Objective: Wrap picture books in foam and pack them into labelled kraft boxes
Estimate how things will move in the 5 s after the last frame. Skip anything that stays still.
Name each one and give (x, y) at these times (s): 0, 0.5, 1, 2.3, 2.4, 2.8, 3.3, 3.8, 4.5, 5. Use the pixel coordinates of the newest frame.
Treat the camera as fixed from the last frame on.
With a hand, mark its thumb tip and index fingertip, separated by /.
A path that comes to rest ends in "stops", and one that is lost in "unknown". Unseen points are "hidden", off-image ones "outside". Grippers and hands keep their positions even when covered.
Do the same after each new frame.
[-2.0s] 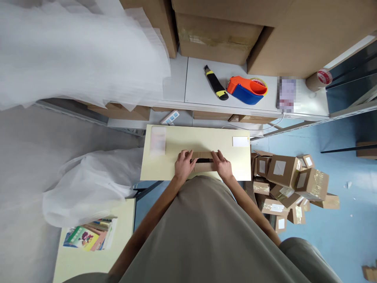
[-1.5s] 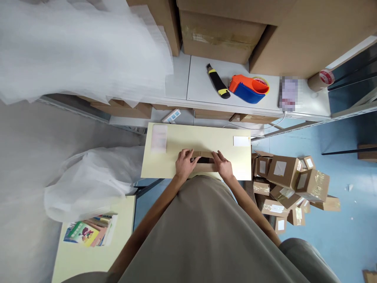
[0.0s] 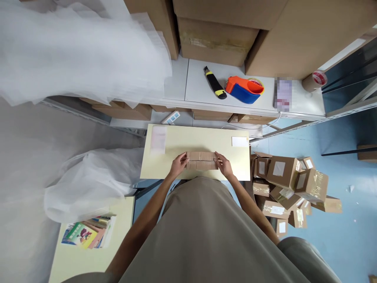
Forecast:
orange and blue tape dispenser: (244, 90) (244, 90) (243, 95) (192, 170) (192, 171) (202, 171) (190, 163) (191, 165) (191, 164) (216, 162)
left hand: (189, 158)/(188, 153) (211, 120)/(216, 114) (223, 123)/(227, 118) (181, 160)/(182, 162) (181, 161)/(183, 163) (175, 162)/(177, 164) (184, 156)/(187, 160) (188, 158)/(189, 160) (193, 166)/(195, 154) (196, 164)/(197, 157)
right hand: (215, 159)/(214, 152) (241, 110)/(247, 95) (239, 105)/(244, 103) (187, 174)/(199, 173) (186, 175)/(199, 175) (191, 174)/(208, 177) (180, 164)/(196, 167) (181, 165)/(196, 168) (179, 164)/(195, 167) (207, 163)/(219, 166)

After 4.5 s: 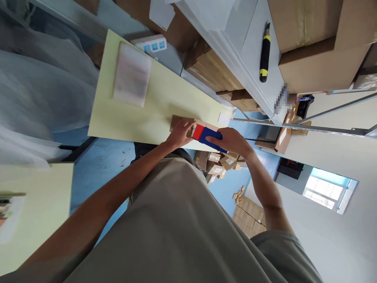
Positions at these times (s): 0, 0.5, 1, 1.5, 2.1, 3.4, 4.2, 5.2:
small kraft cardboard box: (191, 127) (197, 130) (201, 132) (200, 133) (206, 133) (253, 148) (204, 133) (203, 132)
orange and blue tape dispenser: (209, 138) (219, 139) (213, 136) (220, 139) (223, 143) (285, 88) (272, 85) (272, 85)
left hand: (191, 136)/(196, 124) (192, 135)/(195, 127) (194, 129)/(189, 125) (190, 125)/(187, 124) (191, 125)/(187, 124) (280, 113)/(292, 108) (192, 128)/(188, 124) (194, 132)/(189, 132)
right hand: (204, 137)/(217, 143) (214, 138)/(223, 143) (212, 137)/(214, 134) (219, 139)/(221, 141) (223, 143)/(224, 142) (280, 104)/(283, 94) (225, 135)/(225, 131) (217, 138)/(209, 140)

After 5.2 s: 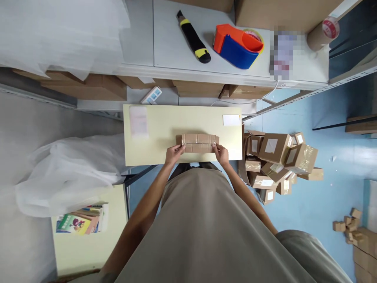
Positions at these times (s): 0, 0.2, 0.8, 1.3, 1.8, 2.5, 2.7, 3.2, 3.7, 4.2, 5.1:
small kraft cardboard box: (198, 142) (198, 142) (199, 143) (197, 134) (196, 137) (194, 131) (194, 131) (193, 128) (195, 124) (195, 128) (189, 128)
left hand: (186, 145)/(185, 146) (186, 145)/(184, 146) (184, 146)/(185, 145) (180, 147)/(182, 145) (179, 141)/(178, 138) (181, 143)/(179, 140) (176, 143)/(170, 134) (187, 136)/(185, 130) (183, 138)/(185, 134) (183, 147)/(185, 144) (144, 135)/(146, 132)
right hand: (213, 143)/(211, 148) (214, 144)/(212, 145) (213, 144)/(213, 143) (214, 143)/(213, 143) (213, 138)/(213, 139) (211, 139)/(210, 142) (219, 136)/(217, 136) (208, 129)/(201, 126) (209, 115)/(203, 110) (206, 115)/(203, 111) (173, 121)/(171, 117)

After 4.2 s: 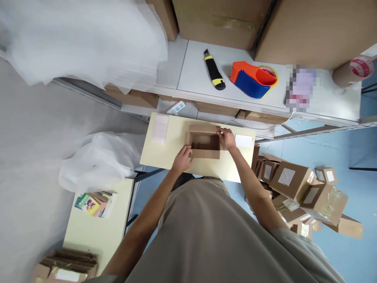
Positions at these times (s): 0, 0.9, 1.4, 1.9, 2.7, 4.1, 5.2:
foam-wrapped book: (160, 128) (160, 128) (161, 132) (153, 138) (202, 132) (203, 143) (203, 143)
left hand: (190, 158)/(192, 155) (161, 140)/(163, 138) (157, 138)/(158, 135) (145, 137)/(156, 139) (199, 136)/(199, 131) (181, 143)/(176, 133) (191, 146)/(189, 130)
right hand: (218, 132)/(216, 128) (185, 133)/(185, 129) (163, 134)/(162, 134) (155, 140)/(158, 138) (219, 144)/(223, 137) (224, 149)/(223, 146) (219, 151)/(222, 139)

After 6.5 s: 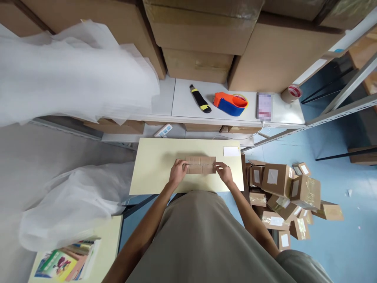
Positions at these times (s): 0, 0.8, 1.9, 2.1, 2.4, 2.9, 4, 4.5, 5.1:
orange and blue tape dispenser: (230, 104) (227, 108) (190, 173) (187, 176) (185, 178) (191, 170) (178, 164) (180, 166) (209, 165)
left hand: (187, 165)/(188, 164) (208, 140)/(211, 138) (169, 169)/(177, 166) (168, 170)/(174, 169) (172, 169)/(176, 171) (173, 163)/(175, 167) (186, 162)/(186, 166) (189, 172)/(190, 160) (192, 170)/(194, 163)
right hand: (214, 164)/(213, 164) (224, 116)/(230, 113) (189, 183)/(197, 174) (187, 185)/(194, 176) (182, 181)/(193, 179) (184, 172)/(205, 175) (171, 167)/(188, 168) (174, 168)/(190, 169) (202, 166)/(217, 164)

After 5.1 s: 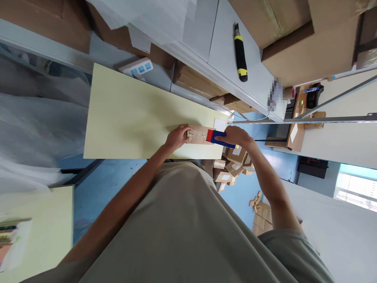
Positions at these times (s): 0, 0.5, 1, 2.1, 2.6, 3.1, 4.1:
small kraft cardboard box: (198, 134) (192, 134) (188, 134) (192, 135) (192, 133) (190, 132) (176, 138)
orange and blue tape dispenser: (220, 138) (214, 137) (213, 137) (220, 140) (220, 140) (218, 142) (209, 145)
left hand: (190, 138)/(192, 131) (187, 138)/(184, 137) (187, 131)/(183, 134) (189, 132)/(185, 135) (190, 132)/(186, 134) (185, 130)/(182, 133) (163, 136)/(162, 137)
right hand: (214, 138)/(226, 138) (212, 138)/(216, 136) (212, 138)/(213, 135) (221, 141)/(222, 140) (222, 141)/(222, 141) (218, 144)/(220, 141) (207, 142)/(203, 148)

